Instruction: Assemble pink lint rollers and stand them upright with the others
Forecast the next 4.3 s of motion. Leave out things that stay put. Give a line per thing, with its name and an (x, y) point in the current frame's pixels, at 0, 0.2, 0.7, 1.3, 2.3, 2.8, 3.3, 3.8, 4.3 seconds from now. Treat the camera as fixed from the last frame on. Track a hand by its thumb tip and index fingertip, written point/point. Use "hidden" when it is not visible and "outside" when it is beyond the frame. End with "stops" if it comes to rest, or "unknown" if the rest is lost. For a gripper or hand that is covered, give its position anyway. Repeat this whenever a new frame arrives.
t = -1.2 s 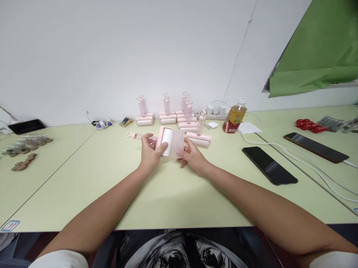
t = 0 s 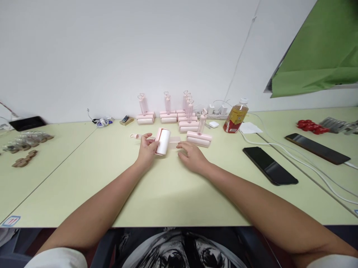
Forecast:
pink lint roller frame: (158, 139) (156, 138) (176, 143) (175, 163) (171, 161) (173, 166) (168, 169) stops
white adhesive roll: (163, 141) (161, 141) (184, 143) (175, 154) (173, 152) (173, 151) (175, 151) (174, 153) (171, 153)
clear handle tube: (145, 138) (145, 137) (162, 141) (164, 177) (165, 178) (173, 183) (169, 187) stops
pink heart-shaped handle cap: (134, 136) (132, 135) (147, 139) (155, 197) (158, 200) (173, 208) (171, 211) stops
left hand: (158, 141)/(152, 135) (156, 141)/(150, 134) (174, 153)/(171, 137) (172, 153)/(168, 146) (170, 152)/(159, 147) (171, 155)/(164, 150) (164, 151)/(165, 152) (162, 154)/(164, 153) (159, 151)/(162, 150)
right hand: (180, 153)/(176, 149) (180, 153)/(175, 149) (178, 146)/(178, 143) (176, 153)/(174, 157) (173, 152)/(171, 155) (174, 154)/(171, 150) (178, 152)/(176, 146) (183, 153)/(176, 148) (182, 153)/(176, 148)

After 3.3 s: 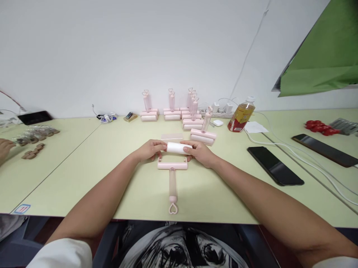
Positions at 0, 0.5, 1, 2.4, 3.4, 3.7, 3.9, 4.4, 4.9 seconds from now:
white adhesive roll: (178, 148) (177, 150) (174, 150) (177, 152) (179, 147) (161, 139) (150, 133) (155, 136) (154, 134)
round pink end cap: hidden hidden (187, 150) (194, 147) (194, 147) (194, 147) (194, 147) (178, 152) (177, 150)
left hand: (168, 148)/(168, 149) (165, 151)/(167, 150) (162, 148)/(165, 147) (162, 150)/(163, 150) (170, 141)/(165, 147) unknown
right hand: (181, 149)/(179, 144) (186, 151)/(179, 145) (185, 150)/(179, 146) (265, 157)/(277, 159) (270, 147)/(276, 152) (219, 151)/(220, 154) (199, 149)/(196, 151) (184, 147)/(177, 146) (189, 143)/(182, 138)

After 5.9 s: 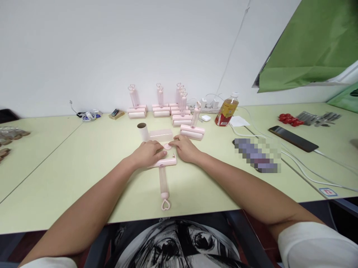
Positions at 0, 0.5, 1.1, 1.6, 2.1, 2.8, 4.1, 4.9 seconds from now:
pink lint roller frame: (163, 162) (163, 162) (163, 162) (163, 162) (163, 162) (163, 162) (168, 150) (167, 161)
clear handle tube: (163, 180) (163, 180) (163, 180) (163, 180) (163, 180) (163, 180) (171, 164) (175, 165)
pink heart-shaped handle cap: (166, 203) (166, 203) (166, 203) (166, 203) (166, 203) (166, 203) (182, 181) hidden
left hand: (167, 152)/(163, 157) (167, 150)/(160, 156) (166, 152)/(164, 154) (165, 153)/(165, 151) (163, 151)/(164, 150) (162, 150)/(162, 150) (168, 152)/(162, 157) (171, 160)/(174, 159)
right hand: (178, 146)/(168, 144) (176, 147)/(167, 144) (176, 149)/(169, 143) (176, 152)/(169, 147) (242, 138)/(229, 132) (255, 153)/(242, 146) (172, 166)/(178, 169) (170, 172)/(169, 176)

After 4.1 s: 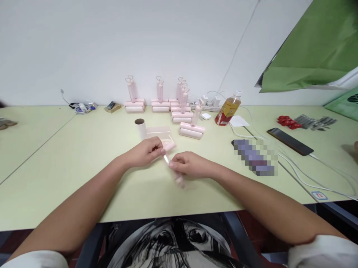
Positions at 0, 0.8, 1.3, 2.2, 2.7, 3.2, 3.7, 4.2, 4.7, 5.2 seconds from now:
pink lint roller frame: (167, 148) (166, 160) (167, 160) (154, 132) (166, 143) (161, 146) stops
clear handle tube: (169, 162) (173, 164) (173, 164) (153, 162) (156, 170) (157, 160) (165, 143) (168, 154) (154, 131) (128, 130)
pink heart-shaped handle cap: (180, 180) hidden hidden hidden hidden hidden (181, 146) (180, 151) (177, 148) (175, 152)
left hand: (167, 151)/(160, 155) (169, 160)/(172, 157) (172, 158)/(172, 157) (154, 133)/(155, 133) (162, 142)/(162, 144) (161, 139)/(161, 144) (162, 140)/(158, 141) (175, 159)/(168, 158) (153, 138)/(151, 131) (137, 133)/(132, 123)
right hand: (170, 165)/(176, 168) (168, 172)/(167, 175) (172, 173)/(171, 175) (153, 170)/(160, 168) (156, 177)/(159, 172) (156, 167)/(159, 163) (173, 150)/(174, 152) (172, 148)/(179, 161) (177, 142)/(179, 154) (170, 151)/(174, 158)

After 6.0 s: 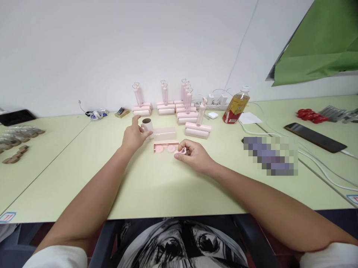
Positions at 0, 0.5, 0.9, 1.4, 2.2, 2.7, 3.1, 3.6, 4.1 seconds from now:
pink lint roller frame: (166, 146) (166, 146) (166, 146) (166, 146) (166, 146) (179, 148) (173, 142) stops
pink lint roller frame with handle: (198, 127) (198, 127) (198, 127) (198, 127) (194, 127) (198, 127) (197, 127) (198, 118) (180, 144)
pink heart-shaped handle cap: (181, 152) (177, 148) (171, 146) (134, 120) (138, 122) stops
translucent roller cover: (197, 133) (197, 133) (197, 133) (197, 133) (191, 133) (196, 133) (196, 133) (199, 126) (193, 148)
left hand: (151, 132)/(140, 117) (169, 144)/(168, 139) (172, 149)/(171, 150) (141, 123)/(137, 125) (144, 123)/(139, 118) (177, 151)/(178, 144) (174, 145)/(170, 140) (171, 136)/(169, 127) (180, 146)/(178, 145)
right hand: (174, 155)/(180, 153) (176, 152)/(176, 147) (177, 152)/(178, 145) (185, 146)/(183, 143) (197, 132)/(196, 129) (200, 136)/(205, 124) (199, 135)/(203, 125) (203, 127)/(204, 113) (190, 140)/(190, 124)

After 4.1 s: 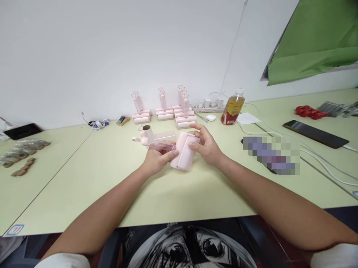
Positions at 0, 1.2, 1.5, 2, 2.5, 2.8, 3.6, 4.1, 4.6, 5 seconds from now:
pink lint roller frame with handle: (179, 149) (155, 132) (162, 139) (173, 145) (184, 143) (181, 158) (169, 165) (170, 163) (167, 178) (167, 178)
translucent roller cover: (189, 153) (195, 127) (194, 139) (192, 134) stops
white adhesive roll: hidden (164, 131) (170, 138) (180, 149) (187, 135) (180, 148) (171, 154) (177, 145) (180, 144) (181, 146)
left hand: (179, 151)/(178, 150) (156, 133)/(156, 135) (161, 137)/(159, 137) (172, 146)/(168, 146) (171, 150)/(169, 144) (170, 146)/(167, 141) (165, 152)/(155, 147) (168, 149)/(162, 145) (173, 157)/(172, 154) (168, 148)/(168, 142)
right hand: (189, 144)/(188, 128) (197, 136)/(196, 122) (200, 142)/(193, 131) (202, 131)/(200, 123) (184, 140)/(182, 144) (179, 154)/(178, 154) (171, 159)/(166, 158) (173, 152)/(175, 150) (178, 152)/(177, 141) (182, 152)/(178, 143)

